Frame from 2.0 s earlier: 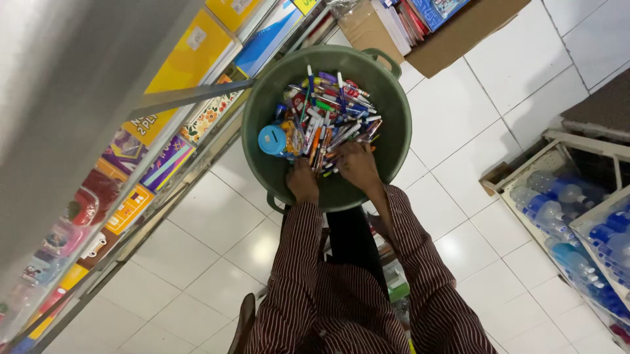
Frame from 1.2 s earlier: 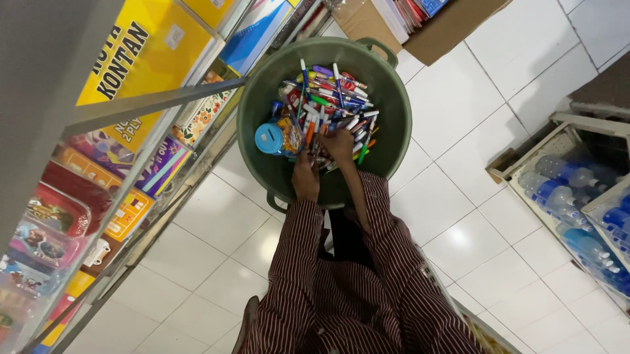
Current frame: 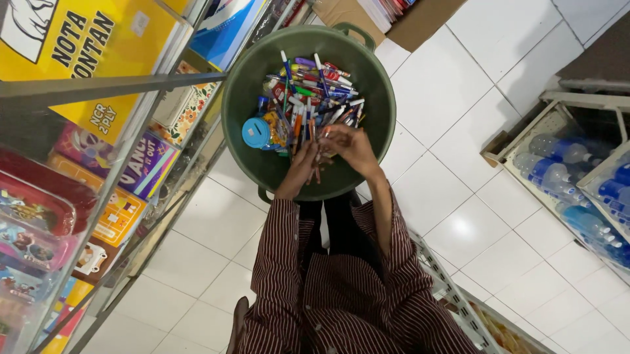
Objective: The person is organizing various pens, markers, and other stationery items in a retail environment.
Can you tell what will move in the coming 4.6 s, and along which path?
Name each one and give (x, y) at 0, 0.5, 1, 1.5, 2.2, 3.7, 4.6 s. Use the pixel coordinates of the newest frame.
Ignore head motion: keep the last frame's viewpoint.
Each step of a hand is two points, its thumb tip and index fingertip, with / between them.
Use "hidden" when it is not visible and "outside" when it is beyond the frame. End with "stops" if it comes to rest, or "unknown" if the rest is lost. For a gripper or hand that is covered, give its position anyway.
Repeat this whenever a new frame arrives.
bunch of clear pens with orange caps: (314, 149) (288, 135) (272, 123) (274, 124) (257, 154) (291, 153) (290, 153)
left hand: (314, 145)/(325, 141) (291, 143)/(300, 147) (277, 126)/(275, 107) (274, 125)/(285, 114) (242, 153)/(260, 111) (287, 144)/(301, 147) (289, 145)/(303, 148)
right hand: (326, 143)/(323, 132) (344, 127)/(358, 117) (354, 100)/(364, 95) (342, 111)/(342, 116) (349, 112)/(347, 127) (335, 106)/(336, 99) (330, 118)/(326, 120)

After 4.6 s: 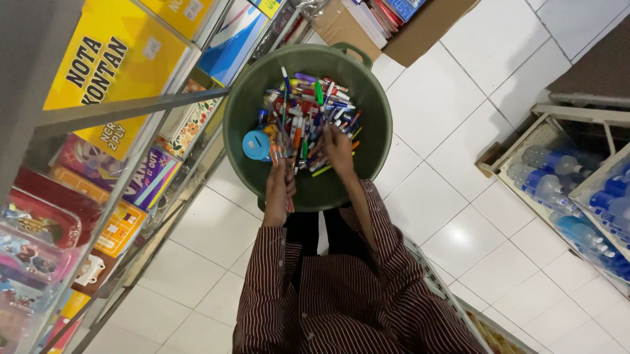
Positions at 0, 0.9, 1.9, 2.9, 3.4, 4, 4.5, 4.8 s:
bunch of clear pens with orange caps: (282, 167) (286, 167) (286, 165) (266, 164) stops
left hand: (280, 160)/(294, 162) (284, 159)/(298, 160) (292, 154)/(291, 150) (270, 152)/(277, 163) (267, 153)/(275, 165) (257, 158)/(279, 157) (254, 160)/(280, 154) (261, 156)/(278, 155)
right hand: (322, 130)/(318, 132) (352, 131)/(343, 118) (335, 162)/(332, 156) (336, 150)/(341, 131) (334, 183)/(331, 177) (342, 158)/(338, 149) (337, 137)/(332, 133) (326, 141)/(318, 135)

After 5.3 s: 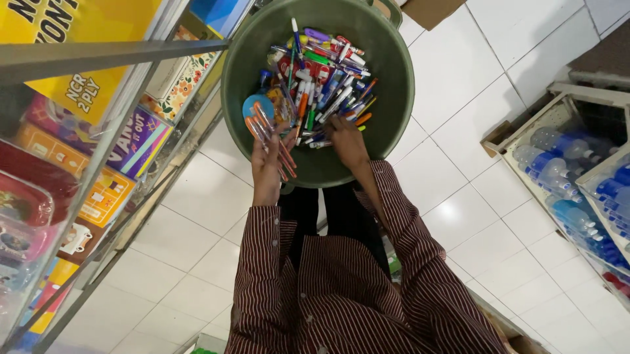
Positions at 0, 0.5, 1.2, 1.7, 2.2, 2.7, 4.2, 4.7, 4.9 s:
neon yellow pen: (352, 131) (352, 131) (352, 131) (352, 131) (330, 103) stops
right hand: (333, 135)/(327, 130) (314, 118)/(300, 103) (320, 128)/(310, 107) (327, 159)/(332, 142) (318, 142)/(331, 112) (332, 140)/(337, 115) (321, 119)/(333, 106) (329, 106)/(347, 97) (303, 102)/(332, 80)

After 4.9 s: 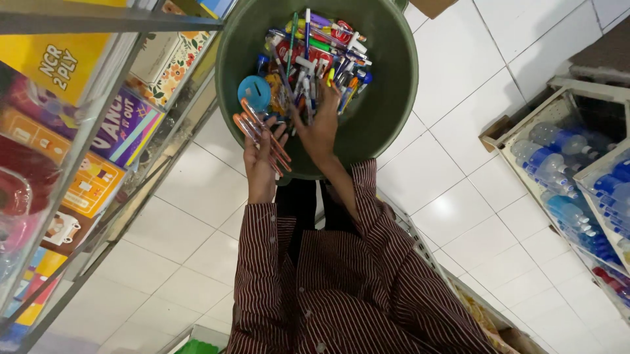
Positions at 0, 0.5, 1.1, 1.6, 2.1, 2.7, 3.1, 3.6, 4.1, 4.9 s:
clear jar with blue slotted lid: (261, 93) (261, 94) (319, 66) (335, 62) (265, 67) (271, 109) stops
left hand: (265, 133)/(261, 116) (256, 136)/(250, 120) (253, 135)/(248, 120) (252, 137)/(247, 121) (259, 135)/(251, 119) (260, 135)/(257, 120) (264, 137)/(264, 123) (265, 136)/(265, 122) (258, 136)/(264, 129) (266, 130)/(275, 124)
right hand: (299, 101)/(328, 80) (265, 104)/(253, 70) (316, 67)/(345, 42) (342, 55)/(363, 44) (252, 83)/(268, 42) (347, 72)/(368, 64) (344, 86)/(354, 77) (353, 89)/(361, 83) (355, 94)/(362, 95) (346, 145)/(347, 132)

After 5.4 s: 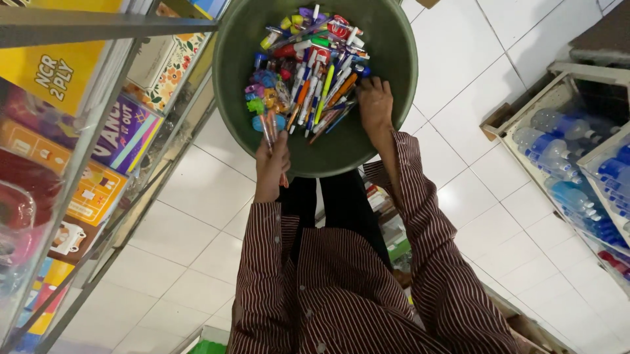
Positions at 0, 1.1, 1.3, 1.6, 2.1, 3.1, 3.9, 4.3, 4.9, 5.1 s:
bunch of clear pens with orange caps: (273, 141) (303, 168) (311, 163) (289, 153) (270, 154) (266, 152) (254, 152) (255, 156) (267, 175) (263, 178)
clear pen with yellow barrel: hidden (330, 168) (317, 173) (341, 125) (290, 166) hidden hidden hidden hidden hidden
left hand: (284, 134)/(283, 135) (296, 140)/(314, 162) (307, 138)/(324, 160) (291, 136)/(300, 129) (278, 139)/(284, 152) (273, 142)/(282, 149) (257, 144)/(271, 142) (260, 148)/(274, 144) (265, 163)/(279, 155) (267, 163)/(280, 159)
right hand: (366, 100)/(359, 91) (354, 164)/(343, 151) (342, 166)/(328, 156) (347, 148)/(341, 135) (312, 142)/(317, 141) (294, 145)/(286, 135) (322, 57)/(326, 45) (315, 58)/(324, 51) (316, 154)/(302, 142) (291, 189)/(270, 180)

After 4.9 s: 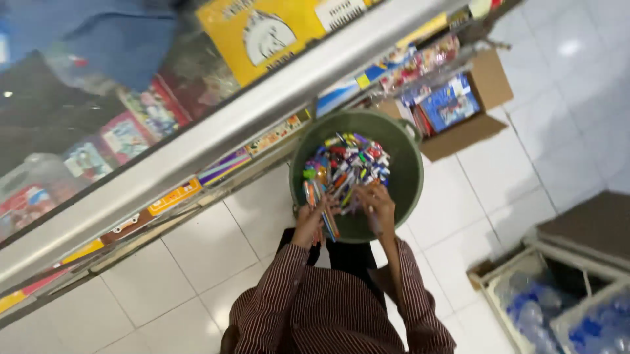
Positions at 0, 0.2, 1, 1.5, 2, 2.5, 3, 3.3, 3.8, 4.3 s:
bunch of clear pens with orange caps: (319, 207) (316, 208) (301, 219) (297, 206) (297, 211) (297, 212) (280, 222) (218, 276) outside outside
left hand: (322, 197)/(331, 197) (321, 200)/(328, 202) (313, 206)/(315, 210) (301, 201)/(309, 197) (305, 202)/(309, 206) (303, 201)/(306, 205) (289, 217)/(293, 218) (229, 270)/(243, 275) outside/(108, 342) outside
right hand: (362, 199)/(356, 187) (339, 218)/(328, 205) (331, 239)/(307, 227) (326, 222)/(324, 209) (313, 226)/(313, 213) (311, 224)/(311, 210) (296, 239)/(296, 214) (245, 281)/(239, 266) outside/(117, 347) outside

